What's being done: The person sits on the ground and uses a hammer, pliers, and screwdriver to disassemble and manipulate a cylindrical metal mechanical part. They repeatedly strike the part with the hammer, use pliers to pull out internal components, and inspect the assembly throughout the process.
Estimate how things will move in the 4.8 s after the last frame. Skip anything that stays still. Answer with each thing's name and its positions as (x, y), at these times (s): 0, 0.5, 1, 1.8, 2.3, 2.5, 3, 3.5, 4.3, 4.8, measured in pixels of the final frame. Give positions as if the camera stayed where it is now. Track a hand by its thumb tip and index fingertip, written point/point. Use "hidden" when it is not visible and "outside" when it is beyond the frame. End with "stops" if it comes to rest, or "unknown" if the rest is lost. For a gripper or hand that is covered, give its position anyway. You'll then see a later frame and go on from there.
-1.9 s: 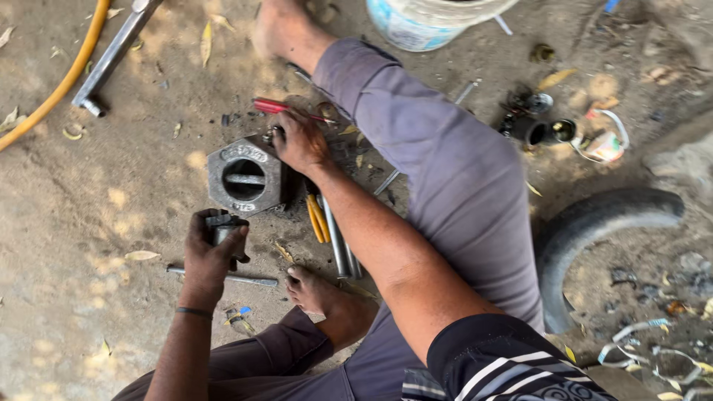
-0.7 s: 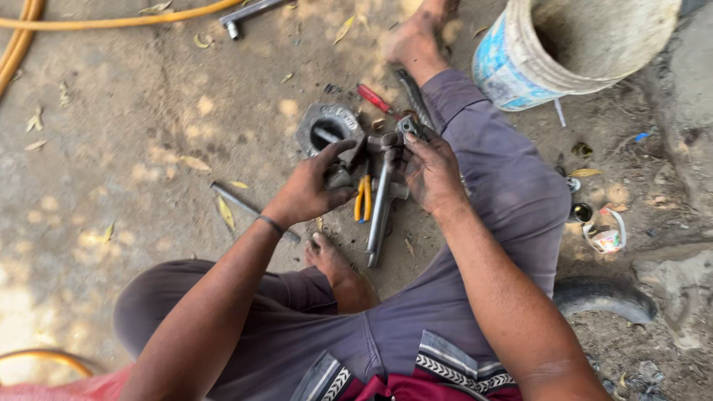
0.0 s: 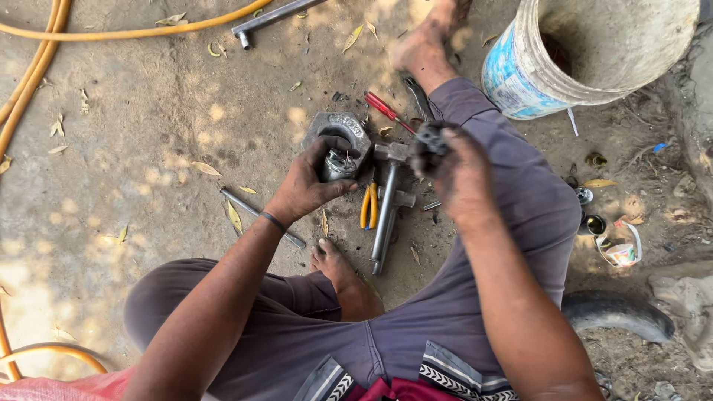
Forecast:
cylindrical metal housing: (340, 164) (336, 176) (331, 158) (345, 137) (345, 139) (348, 139) (351, 136) (345, 131) (336, 133) (344, 134)
black plastic end cap: (430, 143) (446, 153) hidden hidden hidden hidden hidden hidden hidden hidden
left hand: (357, 189)/(350, 151) (360, 197)/(356, 144) (349, 188)/(343, 144) (334, 142)/(343, 122) (335, 149)/(344, 125) (330, 147)/(347, 127) (338, 147)/(346, 130) (339, 137)/(339, 126) (349, 142)/(327, 123) (356, 147)/(331, 126)
right hand: (450, 130)/(431, 128) (465, 136)/(453, 135) (396, 158)/(398, 160) (398, 159)/(399, 167) (403, 159)/(404, 161) (403, 160)/(407, 163) (402, 164)/(405, 166) (401, 163)/(403, 167) (398, 168)/(399, 172) (395, 170)/(398, 174)

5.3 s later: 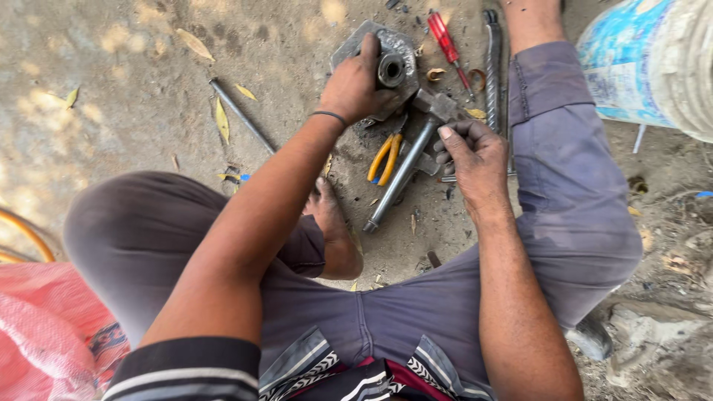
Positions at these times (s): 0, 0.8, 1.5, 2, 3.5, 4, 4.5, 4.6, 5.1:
large steel hammer: (417, 148) (417, 148) (417, 148) (412, 155) (671, 144) outside (503, 139) (521, 165) (671, 219)
steel punch rod: (251, 125) (265, 112) (454, 67) (437, 47) (462, 27) (456, 18) (422, 14) (434, 23) (338, 18)
left hand: (397, 92)/(376, 34) (258, 77)/(252, 78) (492, 17)/(449, 42) (467, 24)/(426, 52) (484, 17)/(451, 39) (486, 6)/(473, 15) outside/(434, 22) (460, 7)/(445, 19) outside/(348, 11)
right hand: (442, 132)/(442, 130) (445, 122)/(445, 119) (456, 116)/(453, 123) (421, 135)/(426, 144) (603, 160)/(550, 165) (542, 174)/(531, 191) (469, 157)/(473, 166) (478, 190)/(485, 202) (554, 229)/(545, 234)

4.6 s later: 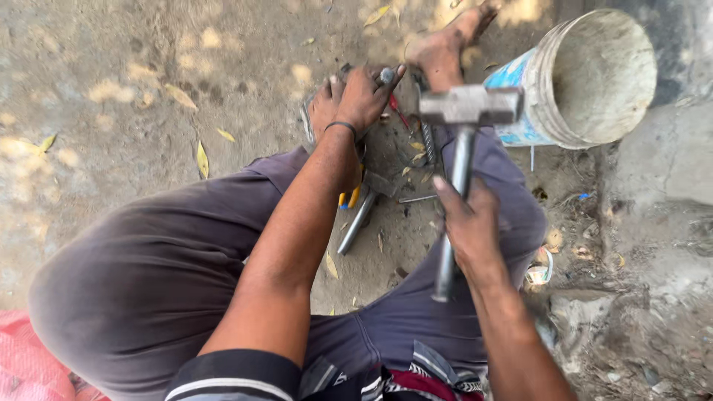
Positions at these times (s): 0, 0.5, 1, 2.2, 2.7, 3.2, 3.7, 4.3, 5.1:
cylindrical metal housing: (351, 107) (351, 107) (351, 107) (355, 97) (419, 135) (398, 164) (394, 179) (381, 165) (373, 159)
large steel hammer: (461, 158) (550, 162) (470, 160) (392, 173) (384, 206) stops
steel punch rod: (385, 77) (318, 74) (330, 37) hidden hidden (322, 147) stops
round metal end plate: hidden hidden hidden hidden (423, 139) (399, 160) (398, 179) (389, 175) (378, 164)
left hand: (402, 68)/(390, 77) (325, 33)/(324, 70) (353, 32)/(346, 60) (358, 111)/(349, 78) (407, 124)/(408, 112) (398, 130)/(374, 138) (405, 149)/(381, 153) (393, 141)/(381, 156) (381, 127)/(376, 150)
right hand: (435, 182)/(441, 191) (491, 186)/(486, 195) (441, 178)/(445, 186) (374, 194)/(385, 187) (438, 151)/(422, 137) (393, 177)/(403, 147) (399, 194)/(398, 156) (391, 180)/(387, 149) (382, 176)/(394, 161)

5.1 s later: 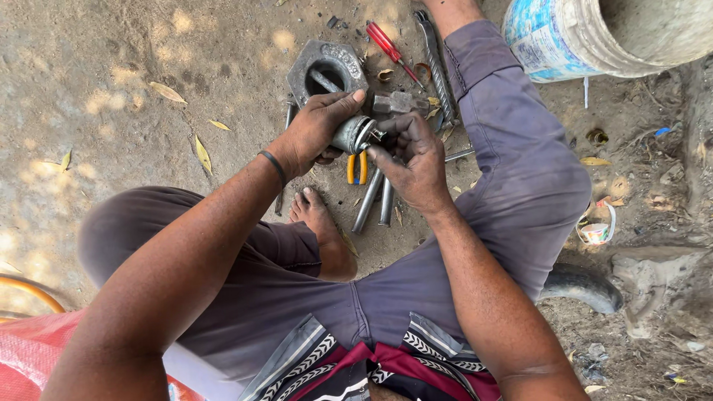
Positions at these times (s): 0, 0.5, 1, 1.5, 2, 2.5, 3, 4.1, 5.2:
cylindrical metal housing: (353, 134) (366, 132) (369, 134) (347, 121) (331, 109) (331, 118) hidden (331, 170) (331, 170)
round metal end plate: (367, 136) (380, 140) (383, 132) (380, 146) (392, 139) (409, 128) (398, 123) (356, 100) (368, 125)
left hand: (360, 92)/(365, 119) (368, 88)/(368, 117) (366, 95)/(362, 103) (336, 68)/(357, 102) (315, 57)/(337, 85) (331, 75)/(339, 87) (333, 143)/(321, 131) (360, 96)/(370, 75) (374, 140)/(382, 106)
right hand: (372, 149)/(384, 130) (391, 145)/(401, 145) (385, 132)/(370, 120) (391, 151)/(370, 127) (422, 130)/(383, 104) (405, 140)/(410, 96) (402, 131)/(396, 105) (352, 174)/(366, 166) (383, 99)/(347, 109)

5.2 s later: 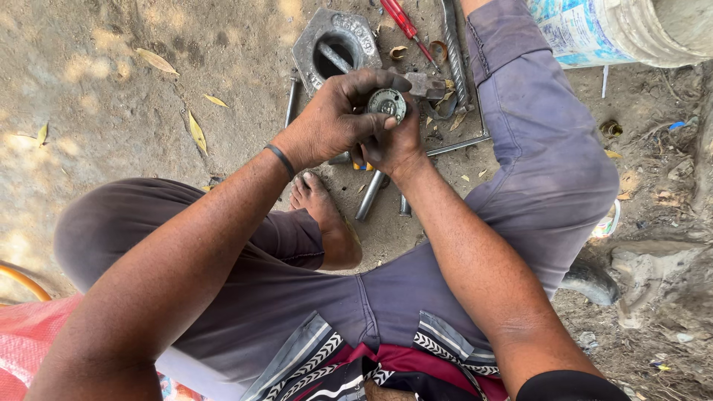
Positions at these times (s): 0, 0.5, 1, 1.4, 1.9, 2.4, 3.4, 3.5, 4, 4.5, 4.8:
cylindrical metal housing: (340, 158) (340, 158) (340, 158) (340, 158) (340, 158) (340, 158) (340, 158) (340, 158) (324, 141) (303, 118) (310, 106)
round metal end plate: (387, 107) (364, 73) (360, 59) (363, 70) (370, 72) (369, 92) hidden hidden hidden hidden hidden
left hand: (393, 124)/(403, 87) (372, 92)/(379, 52) (371, 56)/(368, 50) (349, 32)/(368, 71) (347, 36)/(371, 71) (379, 116)/(375, 86) (312, 161)/(315, 134) (319, 173)/(320, 139) (325, 168)/(317, 131) (317, 143)/(295, 104) (322, 135)/(313, 91)
right hand: (400, 79)/(360, 88) (583, 18)/(580, 9) (467, 74)/(473, 65) (391, 123)/(401, 116) (388, 130)/(397, 121) (406, 77)/(371, 80) (404, 101)/(427, 73) (356, 111)/(373, 91) (347, 103)/(357, 105) (332, 98)/(318, 110) (355, 105)/(346, 88)

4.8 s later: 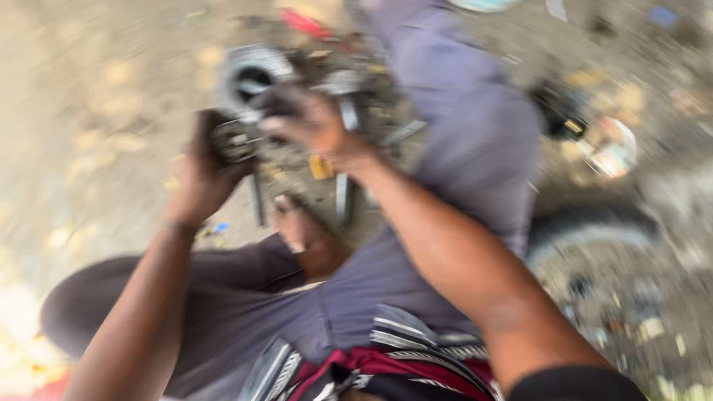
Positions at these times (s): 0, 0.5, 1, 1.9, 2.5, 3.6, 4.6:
cylindrical metal housing: (235, 140) (254, 136) (253, 133) (255, 131) (215, 133) (180, 118) (198, 123)
yellow-handled pliers: (321, 166) (321, 166) (321, 166) (321, 166) (321, 166) (251, 193) (246, 175)
left hand: (260, 162)/(234, 126) (271, 158)/(244, 113) (262, 149)/(255, 117) (260, 143)/(257, 113) (214, 111)/(226, 110) (122, 76)/(175, 88) (169, 87)/(192, 92)
right hand: (269, 126)/(260, 113) (274, 140)/(271, 128) (270, 161)/(260, 130) (263, 158)/(265, 143) (309, 133)/(322, 129) (306, 222)/(279, 208) (270, 195)/(266, 198)

